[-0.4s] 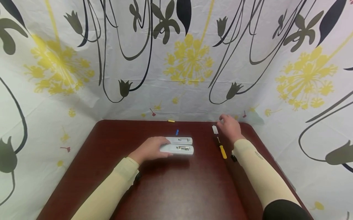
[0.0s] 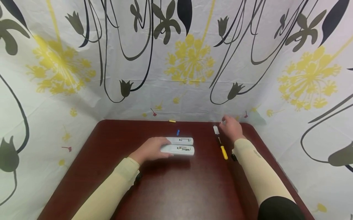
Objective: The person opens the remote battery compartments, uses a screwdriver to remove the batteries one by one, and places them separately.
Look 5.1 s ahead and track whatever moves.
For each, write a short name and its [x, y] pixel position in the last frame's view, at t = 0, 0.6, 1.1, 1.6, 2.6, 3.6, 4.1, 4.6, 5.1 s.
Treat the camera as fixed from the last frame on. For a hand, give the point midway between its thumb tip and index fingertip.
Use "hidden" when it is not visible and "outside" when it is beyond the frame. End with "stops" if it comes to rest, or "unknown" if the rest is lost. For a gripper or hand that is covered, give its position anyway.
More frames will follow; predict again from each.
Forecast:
white battery cover: [224, 122] hidden hidden hidden [223, 131] stops
right hand: [225, 123] [225, 127] [224, 128] [225, 128] [208, 141] [192, 145] [185, 152] stops

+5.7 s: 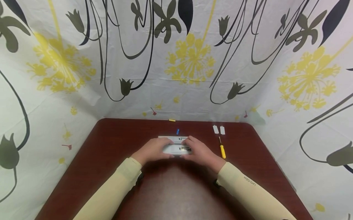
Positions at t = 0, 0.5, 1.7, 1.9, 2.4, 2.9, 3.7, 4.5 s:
right hand: [184, 151] [185, 152] [185, 155] [185, 155] [185, 155] [185, 155] [187, 154] [210, 145]

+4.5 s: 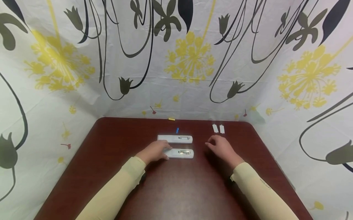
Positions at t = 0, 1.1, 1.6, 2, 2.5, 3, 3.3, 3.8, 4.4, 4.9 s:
right hand: [210, 144] [222, 144] [226, 144] [226, 144] [224, 145] [223, 146] [223, 146] [224, 144] [223, 147] [223, 147]

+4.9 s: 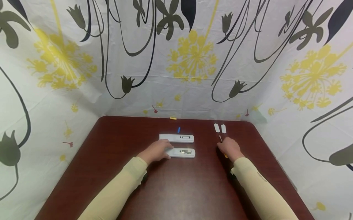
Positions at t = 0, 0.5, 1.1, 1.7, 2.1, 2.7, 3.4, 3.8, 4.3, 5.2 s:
yellow-handled screwdriver: [223, 147] [223, 147] [222, 144] [221, 141] [216, 142] [205, 146] [202, 151] [199, 151] [197, 149] [193, 148]
right hand: [224, 147] [225, 147] [223, 143] [220, 140] [215, 140] [205, 147] [202, 152] [202, 153] [202, 152] [195, 148]

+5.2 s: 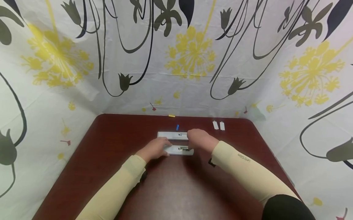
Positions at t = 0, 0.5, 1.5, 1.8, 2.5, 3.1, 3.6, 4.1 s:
yellow-handled screwdriver: [192, 146] [195, 146] [196, 142] [196, 134] [196, 147] [197, 139] [196, 143] [200, 146]
small metallic battery: [185, 148] [185, 148] [184, 148] [183, 147] [181, 147] [178, 142] stops
right hand: [194, 145] [199, 146] [202, 145] [198, 138] [198, 150] [197, 143] [197, 146] [202, 149]

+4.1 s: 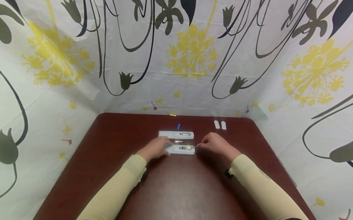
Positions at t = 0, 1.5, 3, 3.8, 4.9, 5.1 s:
yellow-handled screwdriver: [201, 145] [196, 144] [199, 144] [196, 131] [211, 131] [212, 130]
small metallic battery: [186, 148] [186, 148] [187, 148] [200, 142] [216, 145] [216, 145]
right hand: [203, 148] [195, 142] [203, 147] [197, 134] [211, 131] [213, 131]

